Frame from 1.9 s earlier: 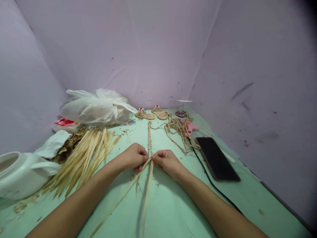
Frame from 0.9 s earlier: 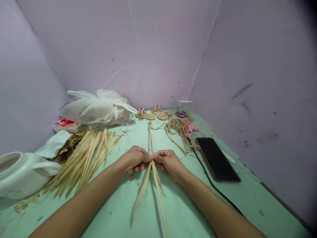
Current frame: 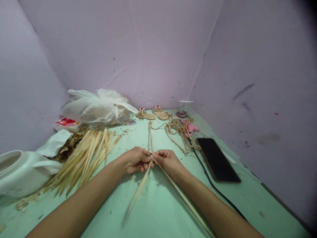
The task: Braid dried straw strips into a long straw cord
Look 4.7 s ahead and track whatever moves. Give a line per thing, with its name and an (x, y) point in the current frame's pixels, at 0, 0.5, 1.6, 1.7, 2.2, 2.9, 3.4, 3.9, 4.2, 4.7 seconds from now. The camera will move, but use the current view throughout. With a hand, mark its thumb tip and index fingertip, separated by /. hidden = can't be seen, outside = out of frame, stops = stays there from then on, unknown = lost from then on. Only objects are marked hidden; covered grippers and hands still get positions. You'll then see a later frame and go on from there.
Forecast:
left hand: (155, 160)/(152, 159) (154, 160)/(151, 159) (151, 162)/(149, 163) (150, 162)/(150, 163) (151, 164)/(147, 161) (151, 163)/(149, 164) (147, 164)/(146, 169) (160, 183)/(162, 183) (150, 155)/(150, 155) (148, 165)/(150, 166)
right hand: (152, 156)/(154, 161) (151, 155)/(153, 160) (154, 161)/(152, 162) (155, 160)/(153, 163) (156, 166)/(155, 170) (150, 159)/(150, 160) (153, 160)/(153, 167) (153, 161)/(151, 164) (151, 159)/(154, 165) (157, 163)/(153, 166)

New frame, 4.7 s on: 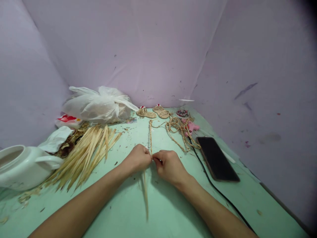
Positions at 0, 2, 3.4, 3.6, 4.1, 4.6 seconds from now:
braided straw cord with loose ends: (151, 147) (149, 147) (150, 154) stops
left hand: (148, 162)/(149, 163) (153, 170)/(151, 173) (152, 168)/(147, 169) (151, 168)/(145, 169) (147, 168)/(145, 172) (155, 176)/(154, 178)
right hand: (157, 161)/(152, 164) (152, 164)/(150, 163) (153, 166)/(157, 173) (156, 154)/(156, 159) (151, 163)/(153, 168) (150, 165)/(152, 167)

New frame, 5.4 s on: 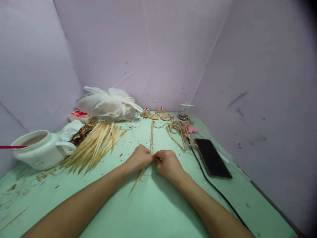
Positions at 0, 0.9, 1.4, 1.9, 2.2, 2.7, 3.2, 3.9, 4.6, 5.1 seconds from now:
left hand: (149, 160)/(149, 162) (153, 158)/(147, 159) (147, 162)/(146, 165) (157, 169)/(156, 171) (153, 156)/(152, 159) (148, 163)/(148, 164) (151, 161)/(149, 160) (150, 162)/(147, 163) unknown
right hand: (158, 160)/(153, 161) (153, 153)/(153, 157) (152, 158)/(154, 162) (151, 157)/(151, 159) (151, 155)/(153, 161) (156, 162)/(155, 164) (154, 169)/(154, 170) (154, 160)/(154, 161) (152, 160)/(153, 160) (151, 157)/(154, 161)

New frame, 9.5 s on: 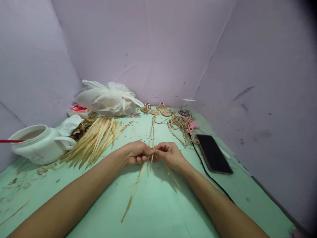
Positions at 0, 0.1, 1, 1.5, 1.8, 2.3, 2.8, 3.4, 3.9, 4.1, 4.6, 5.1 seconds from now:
left hand: (156, 153)/(152, 156) (156, 154)/(153, 156) (150, 157)/(149, 159) (150, 158)/(150, 160) (150, 158)/(150, 160) (151, 158)/(146, 156) (152, 157)/(148, 157) (153, 156)/(147, 156) (151, 158)/(149, 161) (149, 160)/(147, 164) (152, 170)/(154, 170) (151, 150)/(151, 149)
right hand: (153, 153)/(153, 155) (153, 153)/(153, 154) (157, 156)/(158, 160) (160, 154)/(162, 157) (158, 154)/(160, 158) (156, 165)/(160, 169) (150, 161)/(149, 159) (159, 150)/(157, 147) (154, 157)/(155, 158) (153, 157)/(154, 157) stops

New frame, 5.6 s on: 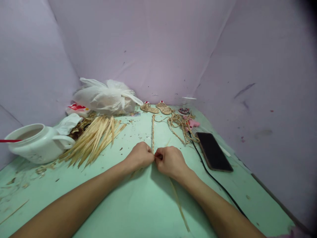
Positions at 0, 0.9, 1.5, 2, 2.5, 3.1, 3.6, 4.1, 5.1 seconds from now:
right hand: (158, 158)/(156, 159) (155, 150)/(155, 153) (153, 156)/(151, 157) (150, 156)/(150, 155) (150, 155)/(149, 156) (157, 160)/(154, 163) (153, 173)/(155, 178) (153, 156)/(154, 160) (150, 156)/(153, 160)

